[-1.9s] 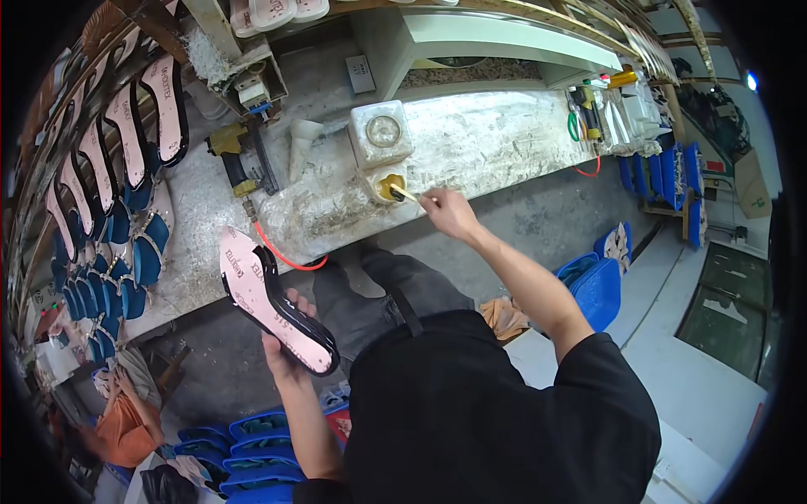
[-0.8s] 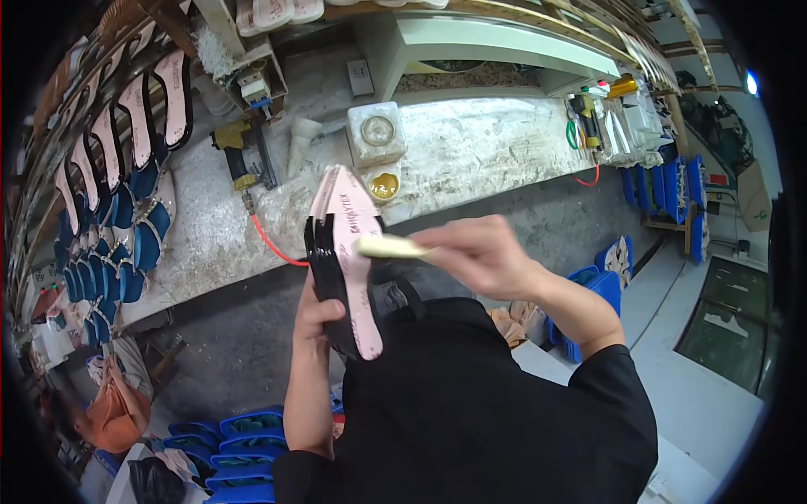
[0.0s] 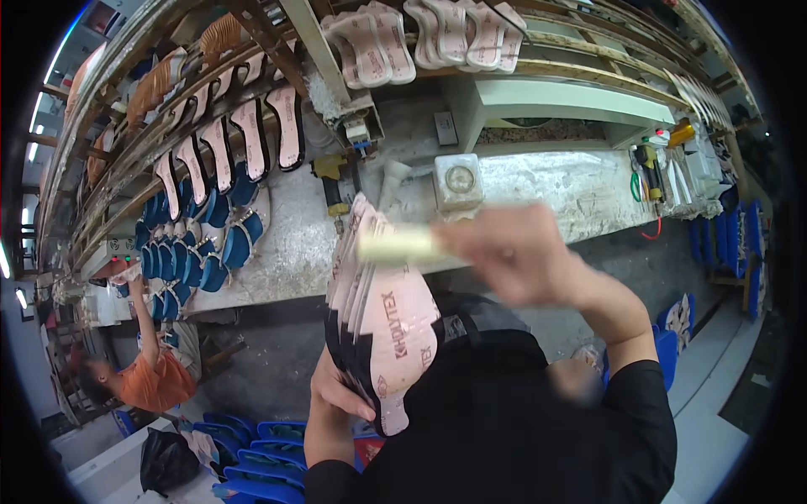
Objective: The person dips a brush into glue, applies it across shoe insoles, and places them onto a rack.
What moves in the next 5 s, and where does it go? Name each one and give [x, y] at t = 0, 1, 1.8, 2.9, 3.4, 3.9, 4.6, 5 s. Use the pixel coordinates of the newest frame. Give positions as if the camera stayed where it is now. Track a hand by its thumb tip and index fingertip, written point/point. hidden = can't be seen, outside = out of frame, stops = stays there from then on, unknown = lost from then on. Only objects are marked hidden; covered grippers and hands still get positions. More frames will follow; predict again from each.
glue brush with cream handle: [403, 244] [394, 291] [398, 292] [402, 308] [412, 386] [377, 270] [461, 363] [379, 244]
stack of pink black-edged insoles: [372, 321] [353, 320] [364, 318] [364, 321] [360, 316] [354, 308] [341, 303] [328, 302]
pink black-edged insole: [393, 321] [366, 320] [394, 315] [384, 318] [376, 311] [368, 308] [345, 301] [325, 302]
left hand: [369, 414]/[382, 314] [348, 396]/[372, 314] [390, 395]/[370, 298] [364, 370]/[380, 288] [339, 343]/[377, 289] [340, 359]/[369, 292] [315, 347]/[351, 280] [290, 361]/[331, 266]
right hand: [464, 244]/[441, 228] [455, 288]/[435, 281] [453, 272]/[431, 262] [459, 288]/[429, 277] [462, 349]/[435, 344] [434, 252]/[415, 240] [494, 311]/[466, 303] [418, 237]/[411, 236]

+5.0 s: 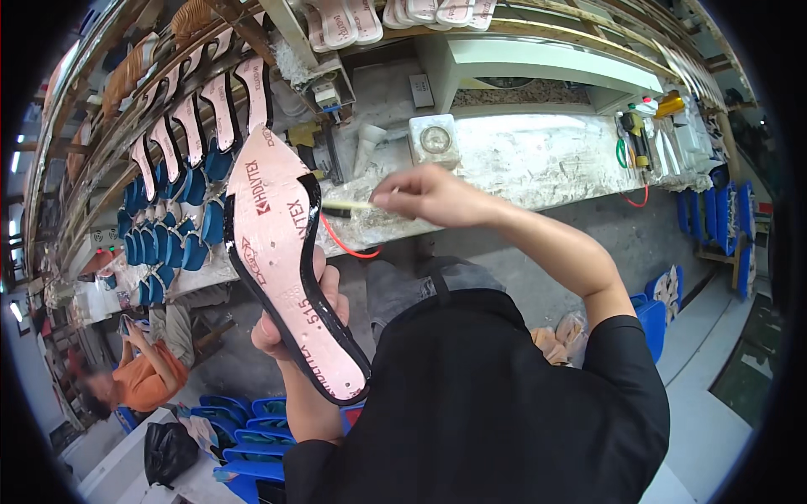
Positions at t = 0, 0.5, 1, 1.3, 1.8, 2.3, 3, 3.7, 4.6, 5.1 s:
glue brush with cream handle: [345, 207] [272, 188] [152, 170] [178, 127] [298, 108] [170, 210] hidden hidden hidden [130, 222]
stack of pink black-edged insoles: [290, 267] [249, 271] [176, 251] [154, 243] [127, 238] [119, 215] [136, 233] [151, 248] [139, 253] [171, 253]
pink black-edged insole: [288, 267] [260, 269] [184, 250] [155, 241] [125, 235] [112, 197] hidden hidden hidden hidden
pink black-edged insole: hidden hidden hidden hidden hidden hidden [137, 226] [152, 240] [140, 247] [181, 255]
left hand: [255, 330]/[293, 231] [242, 332]/[264, 252] [167, 304]/[192, 236] [142, 292]/[170, 227] [115, 287]/[136, 216] [112, 247]/[122, 195] [131, 272]/[153, 221] [150, 280]/[162, 237] [140, 298]/[151, 244] [162, 321]/[183, 237]
right hand: [384, 197]/[379, 198] [341, 176]/[320, 162] [171, 175]/[171, 168] [188, 155]/[193, 149] [293, 145]/[264, 165] [161, 291]/[162, 227] [120, 11]/outside unknown

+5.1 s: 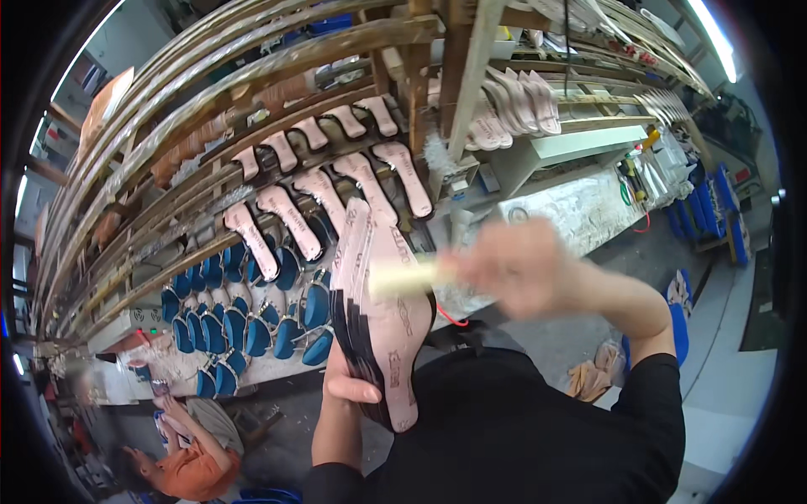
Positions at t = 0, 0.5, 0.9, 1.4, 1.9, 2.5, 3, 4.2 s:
glue brush with cream handle: [409, 276] [570, 186] [555, 215] [554, 263] [553, 271] [539, 283] [538, 311] [490, 369]
stack of pink black-edged insoles: [376, 321] [453, 325] [478, 330] [468, 324] [468, 320] [500, 316] [492, 316] [401, 338]
pink black-edged insole: [395, 321] [477, 324] [500, 326] [490, 324] [486, 314] [521, 304] [511, 304] [415, 331]
left hand: [372, 396]/[381, 306] [458, 419]/[456, 326] [493, 397]/[472, 313] [488, 397]/[466, 321] [492, 405]/[479, 325] [521, 353]/[494, 302] [486, 334]/[478, 300] [414, 403]/[406, 326]
right hand: [463, 293]/[439, 278] [591, 222]/[587, 200] [584, 228]/[574, 210] [582, 255]/[578, 240] [581, 256]/[576, 245] [566, 265]/[557, 257] [560, 281]/[548, 279] [516, 311]/[498, 312]

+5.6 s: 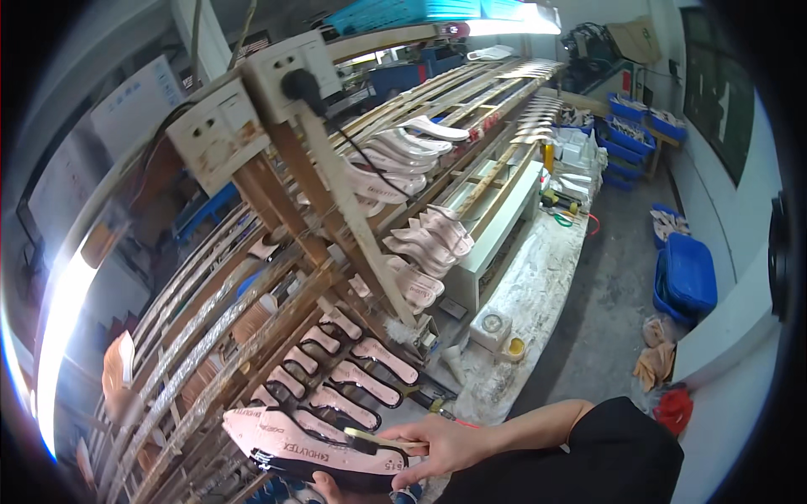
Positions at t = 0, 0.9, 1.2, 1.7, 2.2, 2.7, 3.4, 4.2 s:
glue brush with cream handle: [382, 442] [258, 253] [243, 257] [334, 347] [522, 351] [525, 344] [537, 346] [539, 352]
stack of pink black-edged insoles: [315, 456] [292, 497] [295, 497] [315, 501] [464, 449] [506, 425] [532, 381] [536, 416]
pink black-edged insole: [318, 445] [230, 288] [238, 280] [242, 282] hidden hidden hidden hidden
pink black-edged insole: hidden [290, 490] [294, 493] [315, 496] [462, 446] [506, 422] [537, 375] [545, 410]
left hand: [323, 485]/[309, 447] outside/[295, 482] outside/[307, 489] outside/[325, 491] [467, 473]/[455, 441] [517, 437]/[506, 423] [547, 401]/[529, 378] [580, 453]/[542, 417]
right hand: [400, 488]/[370, 439] [259, 306]/[279, 283] [241, 294]/[262, 274] [361, 368]/[364, 355] [535, 347]/[535, 346] [538, 344]/[539, 346] [554, 330]/[543, 331] [549, 324]/[538, 328]

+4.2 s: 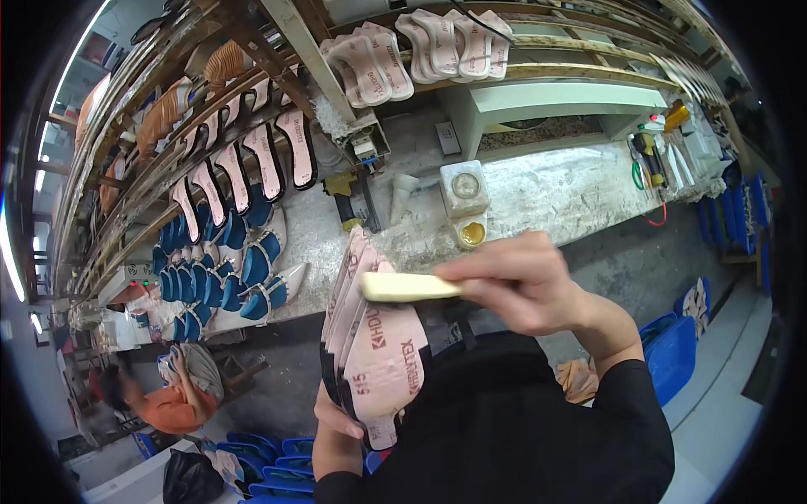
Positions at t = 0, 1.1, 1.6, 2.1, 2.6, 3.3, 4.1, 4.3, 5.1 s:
glue brush with cream handle: [409, 287] [393, 299] [399, 330] [379, 321] [383, 352] [344, 291] [171, 218] [157, 320] [162, 223]
stack of pink black-edged insoles: [368, 343] [362, 330] [351, 336] [360, 341] [359, 334] [334, 338] [211, 302] [185, 295] [117, 236]
pink black-edged insole: [385, 346] [374, 331] [356, 336] [363, 343] [361, 335] [332, 341] [198, 304] [169, 295] [102, 214]
left hand: [354, 433]/[378, 349] [362, 395]/[377, 320] [350, 389]/[362, 318] [357, 387]/[369, 315] [320, 354]/[367, 311] [311, 392]/[353, 317] [203, 360]/[227, 292] [171, 343]/[202, 282] [113, 265]/[127, 217]
right hand: [468, 264]/[444, 252] [450, 293]/[425, 284] [446, 308]/[417, 302] [433, 302]/[400, 296] [436, 322]/[398, 323] [394, 265]/[367, 262] [192, 225]/[190, 219] [164, 296]/[162, 289] [151, 280]/[157, 220]

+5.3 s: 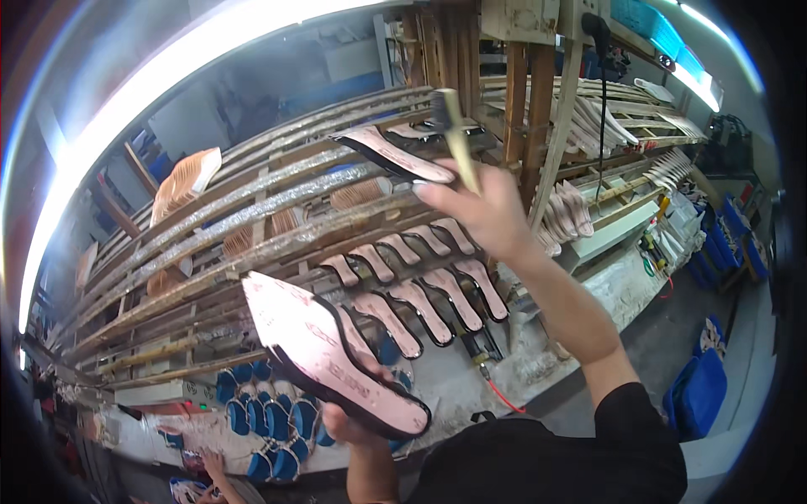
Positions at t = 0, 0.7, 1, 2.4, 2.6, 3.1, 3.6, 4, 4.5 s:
glue brush with cream handle: [455, 139] [424, 158] [499, 349] [628, 319] [626, 352] [617, 368] [616, 402] [607, 364] [601, 310]
stack of pink black-edged insoles: [328, 359] [346, 390] [405, 383] [575, 389] [589, 383] [595, 387] [586, 392] [585, 388] [566, 403]
pink black-edged insole: [393, 154] [373, 147] hidden hidden hidden hidden hidden hidden hidden
left hand: [332, 406]/[347, 343] [353, 426]/[354, 371] [413, 431]/[403, 374] [593, 436]/[567, 389] [608, 417]/[575, 378] [601, 397]/[577, 375] [576, 392]/[568, 371] [579, 401]/[563, 372] [564, 450]/[556, 391]
right hand: [428, 197]/[440, 182] [416, 202]/[438, 184] [535, 363]/[516, 346] [641, 333]/[639, 320] [642, 346]/[640, 337] [634, 353]/[627, 349] [631, 379]/[623, 381] [629, 345]/[621, 342] [622, 305]/[614, 298]

